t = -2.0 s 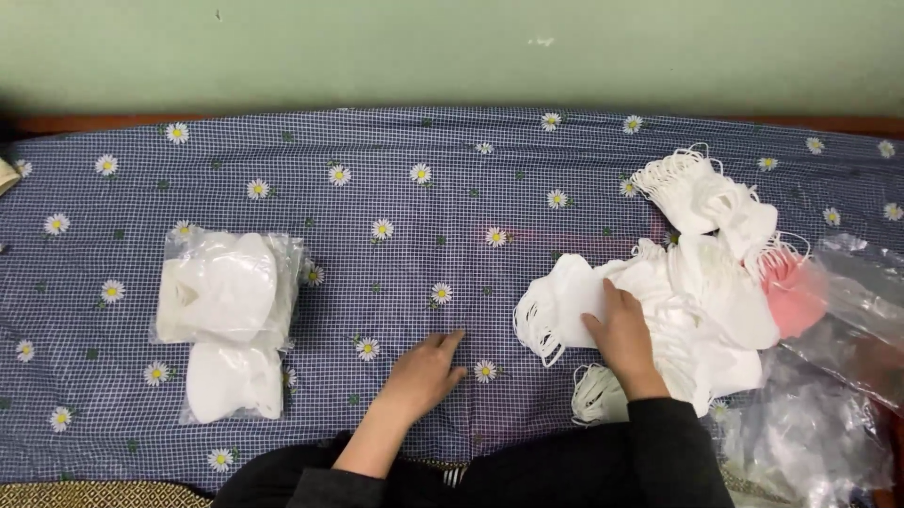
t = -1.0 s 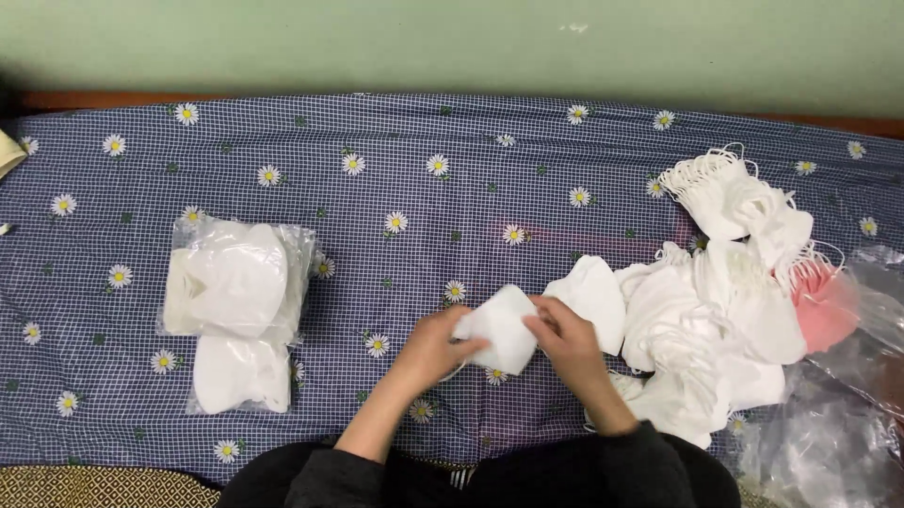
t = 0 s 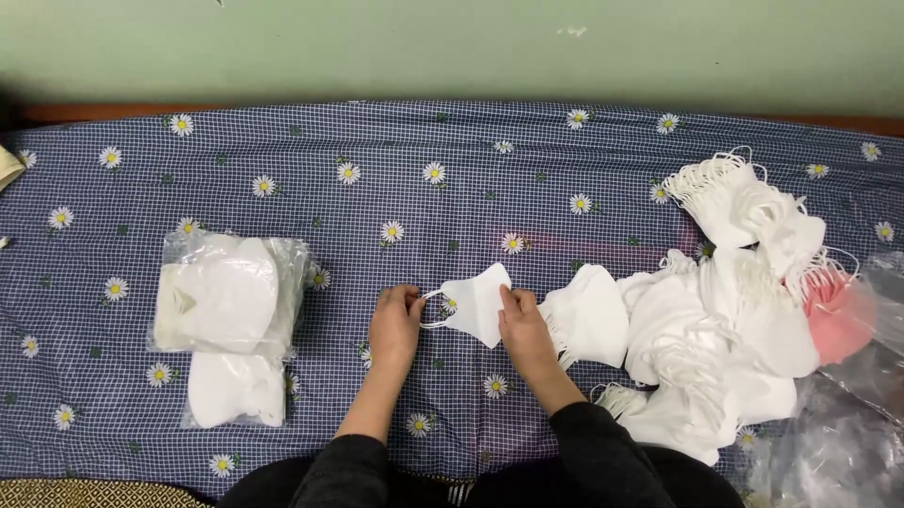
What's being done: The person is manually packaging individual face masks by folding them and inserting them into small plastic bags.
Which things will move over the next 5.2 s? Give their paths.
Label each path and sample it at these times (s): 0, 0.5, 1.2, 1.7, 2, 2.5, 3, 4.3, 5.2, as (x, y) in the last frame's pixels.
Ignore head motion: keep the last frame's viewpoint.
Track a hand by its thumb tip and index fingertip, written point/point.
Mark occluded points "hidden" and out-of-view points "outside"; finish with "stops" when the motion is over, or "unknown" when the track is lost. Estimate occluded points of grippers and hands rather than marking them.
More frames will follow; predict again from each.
white face mask: (589, 315) (589, 315) (589, 315) (589, 315) (589, 315) (596, 332) (516, 338) (482, 307) (486, 304)
left hand: (423, 304)/(415, 297) (439, 300)/(435, 280) (467, 320)/(461, 292) (474, 328)/(468, 298) (475, 330)/(470, 296) (481, 336)/(479, 301) (483, 324)/(479, 314) (430, 312)/(422, 302) (451, 305)/(449, 284)
right hand: (501, 311)/(501, 286) (574, 309)/(581, 280) (595, 335)/(624, 294) (595, 335)/(624, 298) (594, 335)/(625, 292) (597, 339)/(613, 330) (551, 336)/(561, 299) (512, 320)/(503, 301) (601, 328)/(627, 292)

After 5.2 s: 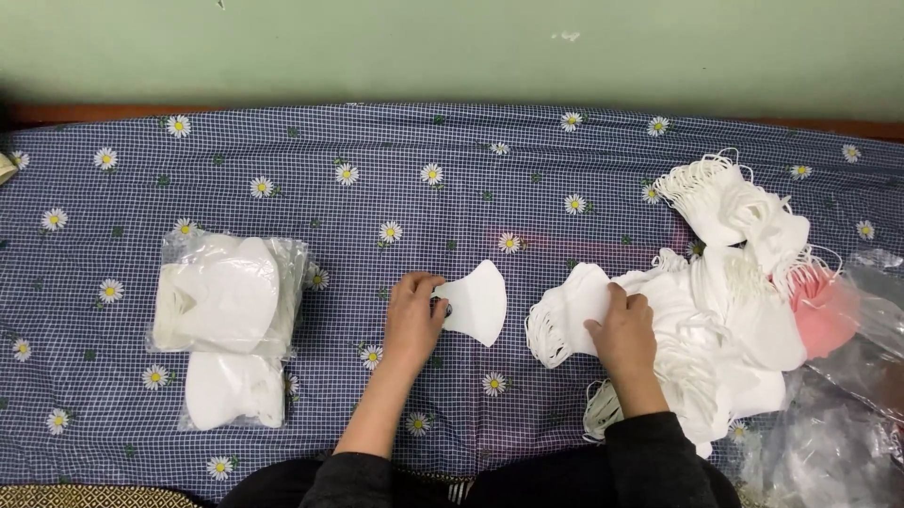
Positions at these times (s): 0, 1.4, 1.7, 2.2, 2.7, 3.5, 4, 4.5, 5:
white face mask: (581, 306) (581, 306) (581, 306) (581, 306) (580, 296) (465, 297) (456, 291) (466, 292) (466, 292)
left hand: (443, 301)/(441, 281) (454, 308)/(452, 284) (455, 308)/(452, 285) (456, 309)/(453, 285) (455, 306)/(452, 282) (417, 289)/(418, 290) (406, 296)/(401, 289) (428, 299)/(411, 274) (436, 331)/(428, 299)
right hand: (589, 323)/(614, 288) (587, 322)/(609, 286) (587, 321)/(609, 283) (587, 319)/(610, 280) (592, 317)/(606, 288) (502, 305)/(495, 281) (482, 299)/(482, 276) (566, 294)/(586, 256) (576, 306)/(601, 269)

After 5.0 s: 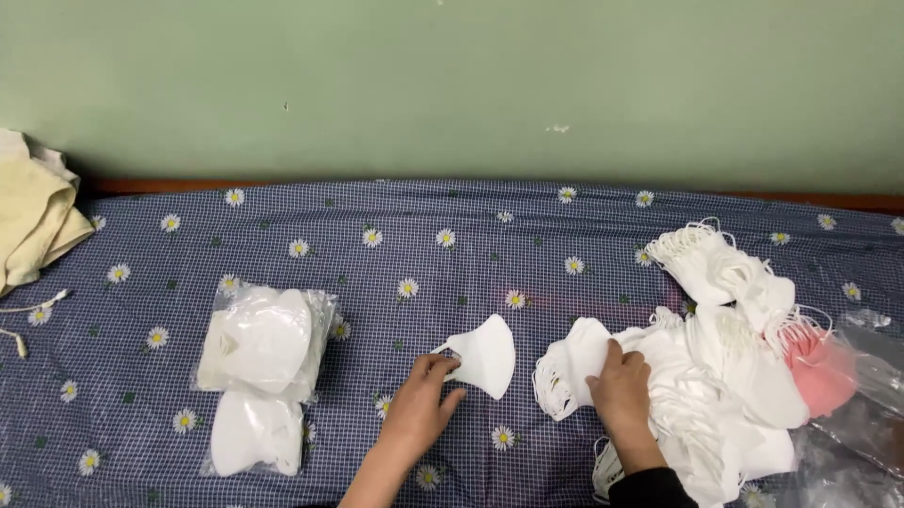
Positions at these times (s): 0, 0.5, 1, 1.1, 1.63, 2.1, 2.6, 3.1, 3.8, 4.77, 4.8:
white face mask: (581, 360) (581, 360) (561, 396) (532, 397) (487, 358) (483, 357) (487, 357) (487, 357) (487, 357) hidden hidden
white face mask: hidden hidden (587, 355) (587, 355) (587, 355) (587, 355) (587, 355) (587, 355) (584, 362) (485, 358) (485, 358)
left hand: (458, 395)/(451, 364) (470, 384)/(463, 357) (505, 398)/(480, 340) (512, 414)/(475, 328) (433, 362)/(431, 351) (428, 361)/(423, 352) (443, 356)/(429, 335) (455, 357)/(451, 338) (486, 372)/(481, 348) (434, 357)/(432, 362) (434, 358)/(431, 363)
right hand: (593, 378)/(614, 342) (596, 378)/(616, 338) (587, 387)/(579, 372) (564, 389)/(554, 373) (517, 371)/(511, 351) (506, 372)/(508, 348) (587, 364)/(601, 333) (597, 374)/(617, 346) (600, 374)/(599, 344) (514, 372)/(508, 352) (514, 372)/(508, 352)

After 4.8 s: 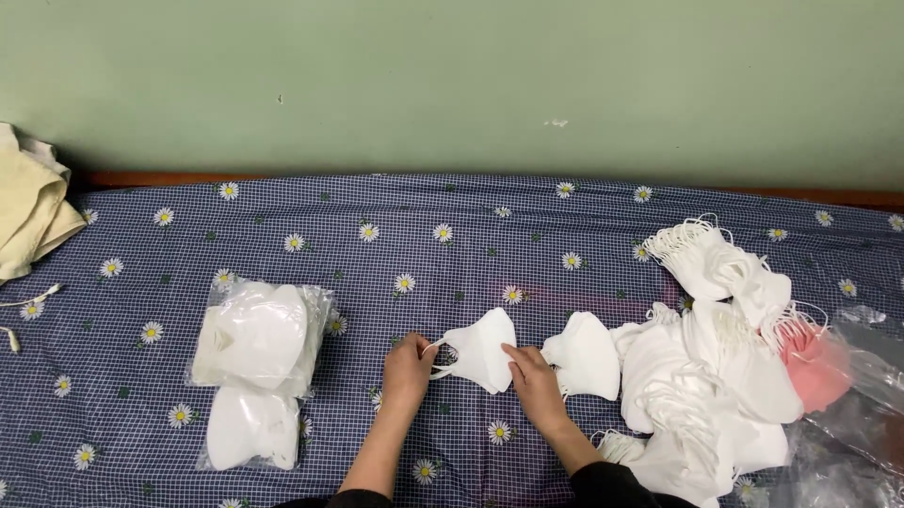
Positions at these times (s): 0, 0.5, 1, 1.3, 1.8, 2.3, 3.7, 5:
white face mask: (585, 356) (585, 356) (585, 356) (585, 356) (567, 372) (482, 352) (483, 351) (492, 362)
left hand: (430, 351)/(428, 357) (434, 356)/(423, 355) (454, 350)/(450, 347) (458, 355)/(454, 349) (506, 383)/(490, 337) (458, 341)/(456, 342) (436, 360)/(428, 338) (447, 363)/(434, 341)
right hand: (510, 366)/(504, 346) (507, 372)/(503, 347) (597, 363)/(617, 332) (589, 364)/(607, 338) (586, 369)/(579, 349) (528, 361)/(520, 331) (505, 373)/(504, 351) (594, 369)/(612, 335)

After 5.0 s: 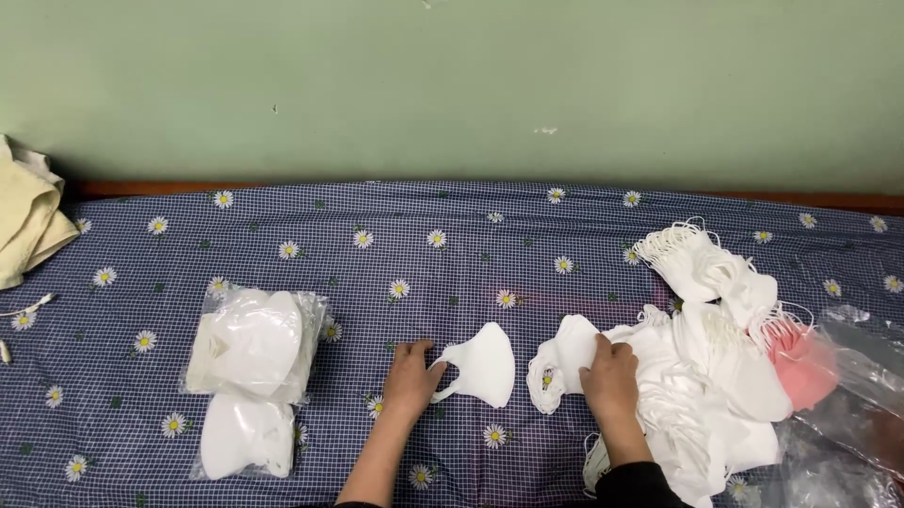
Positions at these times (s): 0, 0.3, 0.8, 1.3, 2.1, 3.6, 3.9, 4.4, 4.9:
white face mask: (572, 353) (572, 353) (564, 376) (499, 366) (479, 362) (482, 355) (482, 355) (482, 355) hidden
white face mask: hidden hidden hidden (578, 353) (578, 353) (578, 353) (577, 354) (501, 369) (478, 360)
left hand: (441, 365)/(427, 344) (443, 362)/(430, 341) (498, 382)/(476, 322) (444, 359)/(445, 359) (429, 374)/(425, 348) (445, 367)/(431, 346) (448, 363)/(436, 342) (474, 362)/(473, 363) (439, 358)/(438, 355)
right hand: (585, 370)/(602, 336) (585, 369)/(604, 332) (583, 375)/(579, 363) (529, 367)/(535, 329) (509, 375)/(498, 350) (578, 370)/(596, 339) (580, 371)/(594, 357) (512, 380)/(532, 334) (504, 374)/(500, 347)

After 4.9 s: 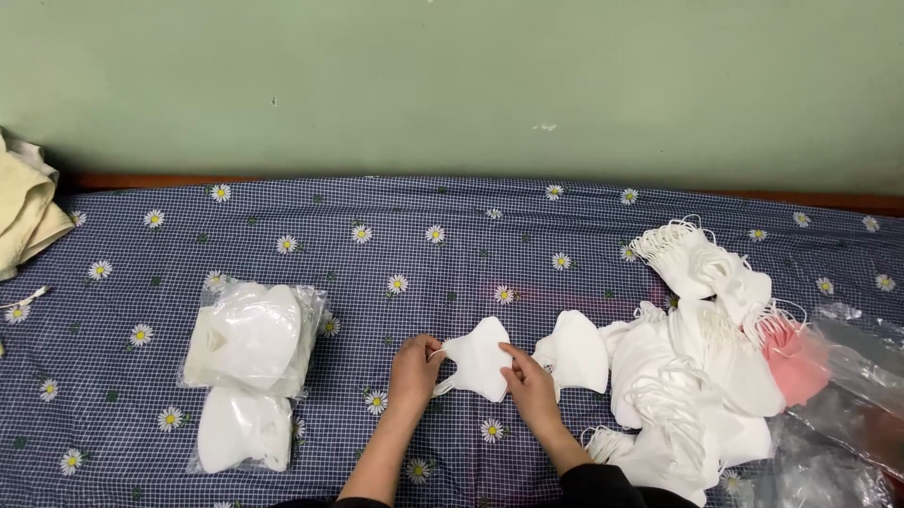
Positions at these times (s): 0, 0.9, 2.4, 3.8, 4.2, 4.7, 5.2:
white face mask: (578, 351) (578, 351) (571, 350) (481, 361) stops
left hand: (439, 357)/(438, 354) (440, 366)/(426, 343) (445, 361)/(436, 340) (434, 367)/(434, 351) (429, 364)/(423, 346) (439, 361)/(424, 339) (443, 361)/(429, 337)
right hand: (504, 373)/(500, 345) (552, 354)/(555, 330) (584, 366)/(592, 356) (509, 368)/(500, 350) (505, 370)/(498, 349) (564, 352)/(572, 327) (579, 368)/(606, 334)

